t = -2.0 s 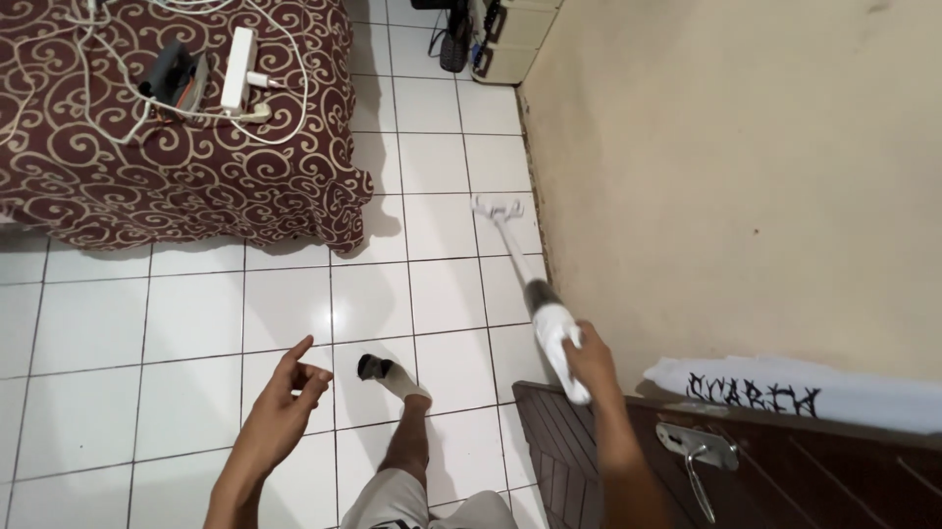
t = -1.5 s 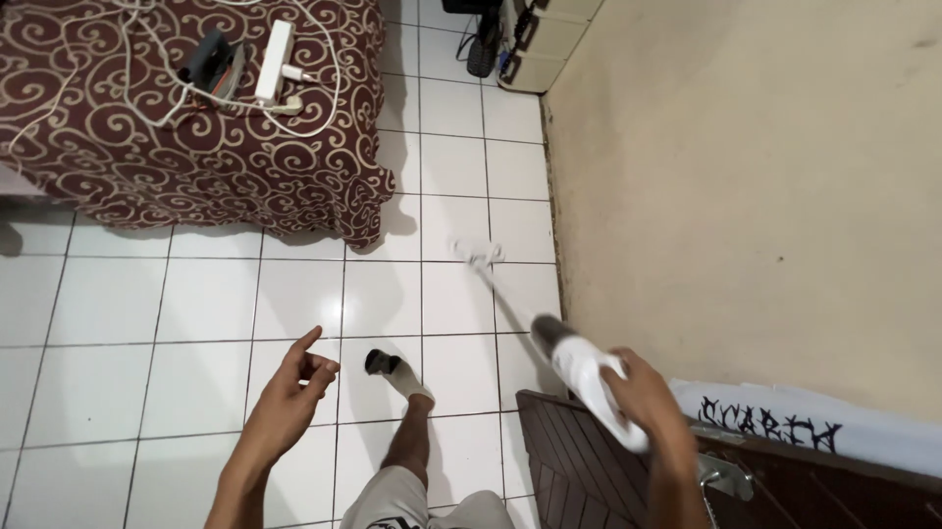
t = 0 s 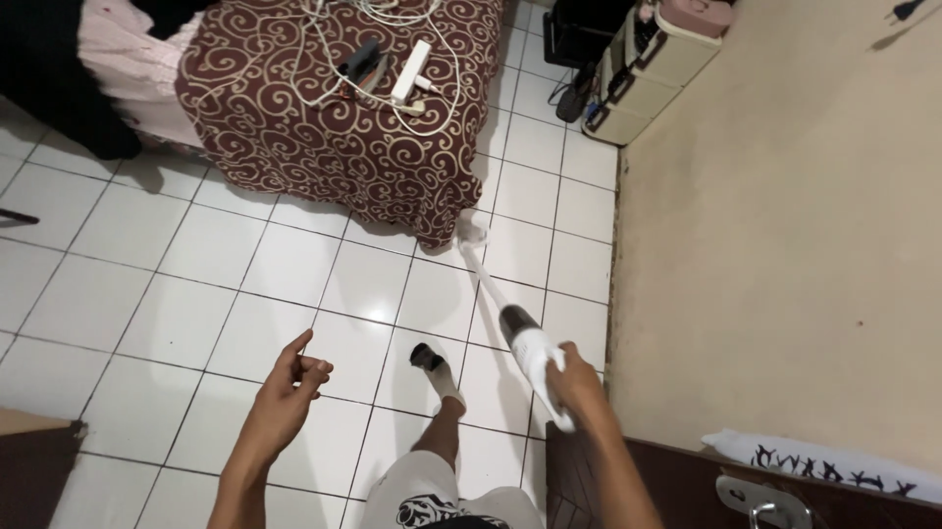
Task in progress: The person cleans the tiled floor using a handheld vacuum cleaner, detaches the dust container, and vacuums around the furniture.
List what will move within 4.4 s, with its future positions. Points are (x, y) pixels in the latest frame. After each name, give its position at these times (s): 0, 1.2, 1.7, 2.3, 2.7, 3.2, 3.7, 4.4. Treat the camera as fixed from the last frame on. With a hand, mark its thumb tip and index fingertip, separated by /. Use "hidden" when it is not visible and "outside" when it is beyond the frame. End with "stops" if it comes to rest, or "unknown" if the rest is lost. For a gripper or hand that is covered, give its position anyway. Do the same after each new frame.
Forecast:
white stick vacuum cleaner: (517, 323) (386, 250) (107, 232) outside outside outside (1, 77) outside
left hand: (325, 363)/(310, 334) (90, 387)/(72, 368) outside outside outside outside outside outside
right hand: (552, 364)/(562, 351) (445, 262)/(442, 233) (161, 225)/(169, 195) outside outside outside (29, 37)/(51, 27) outside

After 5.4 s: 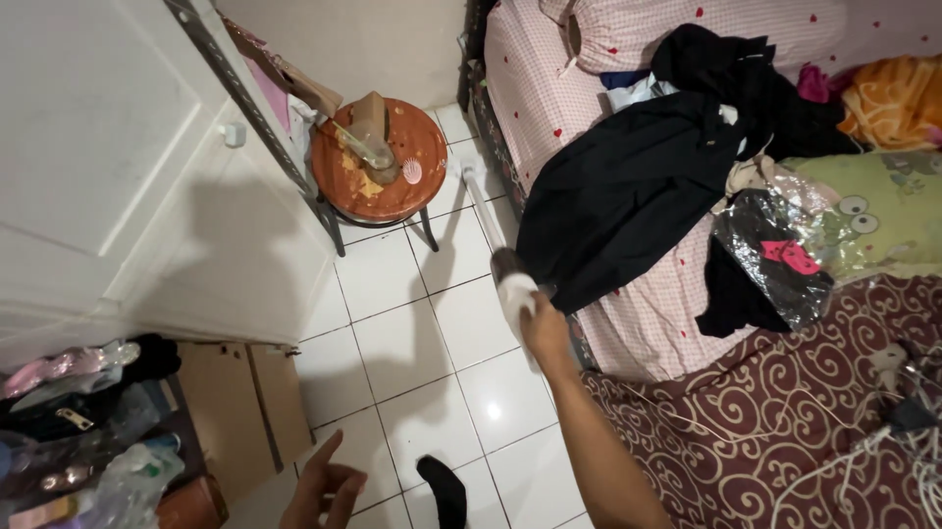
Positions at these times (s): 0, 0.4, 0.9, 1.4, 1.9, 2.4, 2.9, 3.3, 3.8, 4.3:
white stick vacuum cleaner: (506, 266) (502, 210) (503, 215) (524, 242) (489, 147) (524, 149) (548, 202) (532, 204) (562, 305) (583, 396)
left hand: (354, 473)/(334, 438) (358, 462)/(339, 434) (379, 438)/(365, 411) (380, 412)/(359, 385) (355, 300)/(341, 281) (353, 212)/(346, 200) (379, 192)/(375, 179) (379, 220)/(373, 200) (334, 340)/(322, 302) (338, 477)/(320, 421)
right hand: (524, 307)/(531, 292) (519, 241)/(526, 232) (518, 246)/(526, 234) (564, 262)/(569, 252) (516, 161)/(524, 150) (567, 160)/(575, 161) (595, 223)/(606, 218) (557, 235)/(564, 230) (593, 323)/(598, 312) (623, 430)/(631, 419)

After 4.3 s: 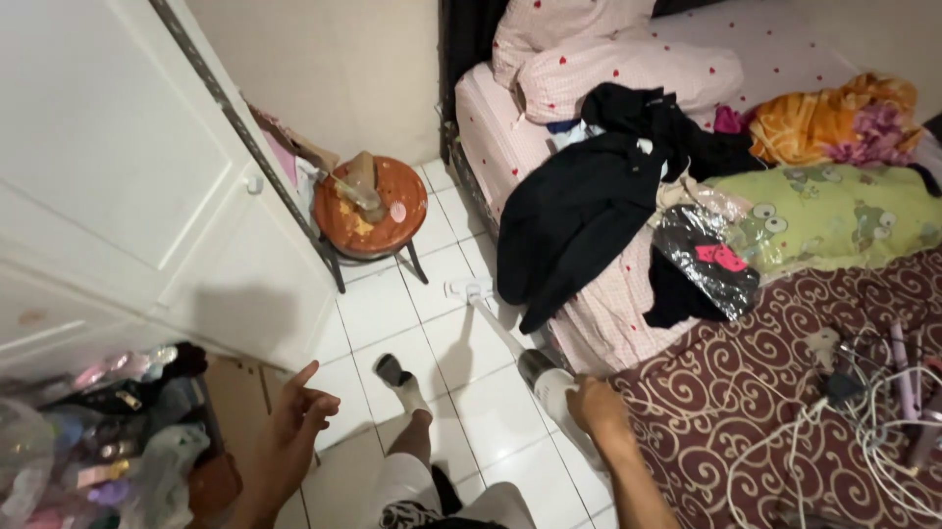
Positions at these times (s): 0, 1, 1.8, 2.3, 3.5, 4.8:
white stick vacuum cleaner: (537, 367) (454, 426) (420, 518) (397, 517) outside outside
left hand: (327, 399)/(315, 365) (284, 517)/(275, 470) outside outside outside outside
right hand: (570, 391)/(579, 384) (488, 461)/(492, 440) outside/(460, 514) outside/(436, 523) outside outside

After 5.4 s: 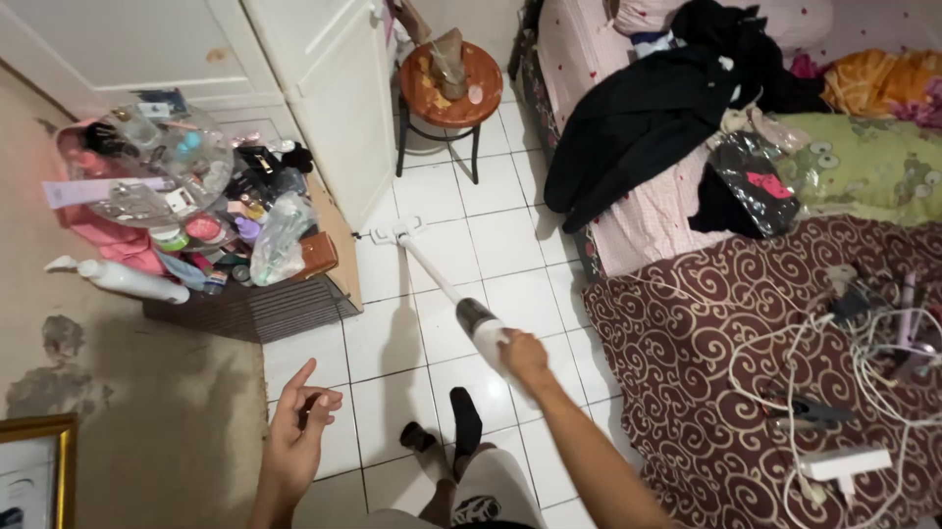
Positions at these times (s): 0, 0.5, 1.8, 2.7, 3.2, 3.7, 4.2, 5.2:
white stick vacuum cleaner: (474, 316) (583, 352) (596, 355) (597, 344) (579, 270) (555, 309) (519, 317) (504, 337)
left hand: (323, 398)/(312, 365) (339, 383)/(328, 356) (362, 372)/(351, 344) (378, 366)/(367, 339) (390, 362)/(379, 330) (393, 363)/(381, 332) (361, 379)/(349, 347) (363, 397)/(349, 367)
right hand: (500, 343)/(504, 332) (626, 374)/(628, 366) (635, 377)/(635, 374) (640, 380)/(658, 360) (605, 291)/(615, 294) (603, 329)/(611, 320) (552, 330)/(560, 319) (537, 374)/(537, 356)

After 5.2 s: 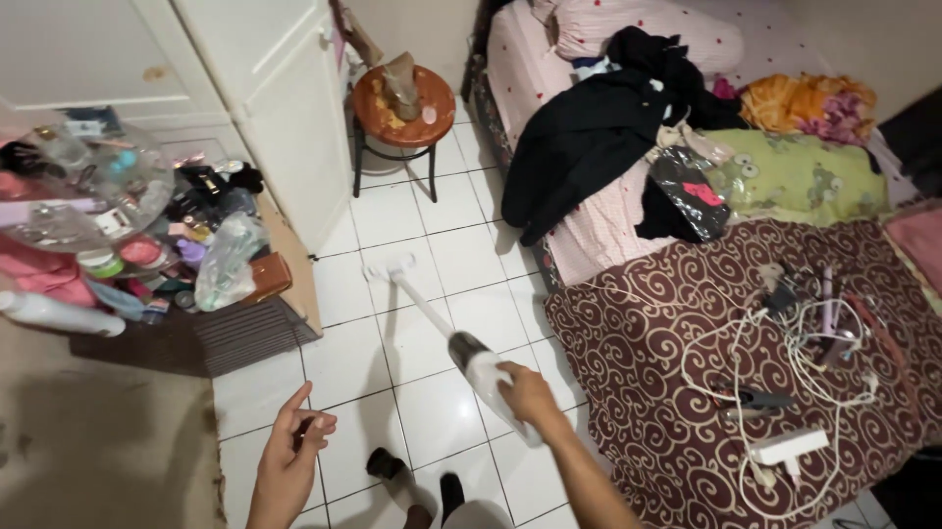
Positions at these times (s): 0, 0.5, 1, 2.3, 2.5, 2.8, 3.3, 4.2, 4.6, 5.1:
white stick vacuum cleaner: (467, 350) (569, 417) (526, 372) (374, 364) (361, 359) (374, 284) (353, 319) (419, 317) (428, 372) (491, 365)
left hand: (321, 417)/(306, 387) (365, 409)/(353, 377) (390, 453)/(381, 413) (360, 415)/(353, 392) (350, 411)/(337, 386) (365, 324)/(358, 298) (316, 368)/(323, 336) (366, 357)/(377, 327) (375, 401)/(385, 373) (461, 399)/(463, 376)
right hand: (501, 384)/(500, 367) (628, 447)/(626, 431) (552, 408)/(556, 398) (672, 497)/(650, 480) (653, 489)/(633, 481) (647, 492)/(628, 479) (616, 463)/(602, 455) (638, 485)/(624, 477) (657, 509)/(637, 497) outside

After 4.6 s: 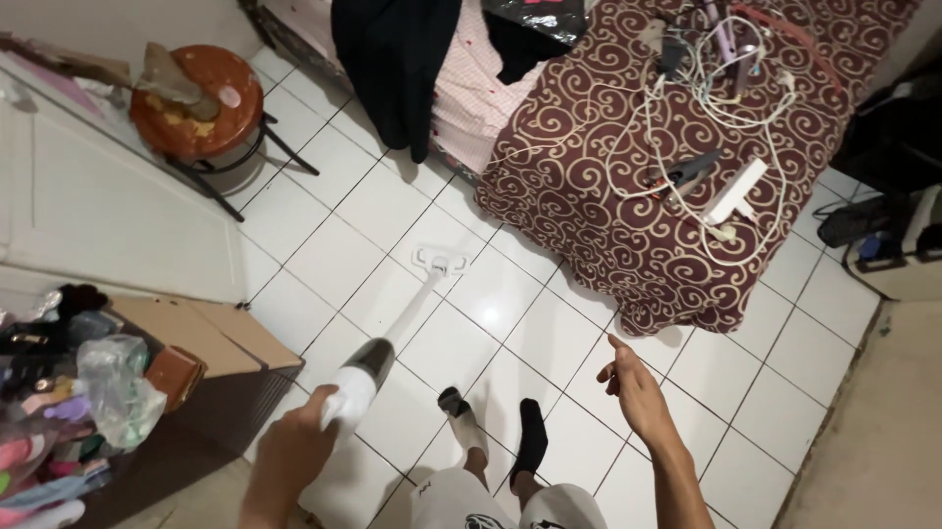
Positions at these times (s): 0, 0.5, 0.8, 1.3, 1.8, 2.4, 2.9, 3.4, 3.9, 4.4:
white stick vacuum cleaner: (371, 361) (428, 312) (421, 442) (482, 431) outside (389, 475) (364, 491) outside (433, 470) outside
left hand: (337, 421)/(331, 391) (419, 361)/(411, 338) (389, 494)/(378, 462) (481, 481)/(464, 458) outside (399, 514)/(376, 496) outside outside outside/(414, 504) outside
right hand: (623, 347)/(611, 339) (694, 391)/(676, 377) (723, 418)/(695, 396) (799, 515)/(756, 479) (785, 522)/(741, 487) outside/(739, 512) outside/(699, 497) outside/(705, 504) outside outside

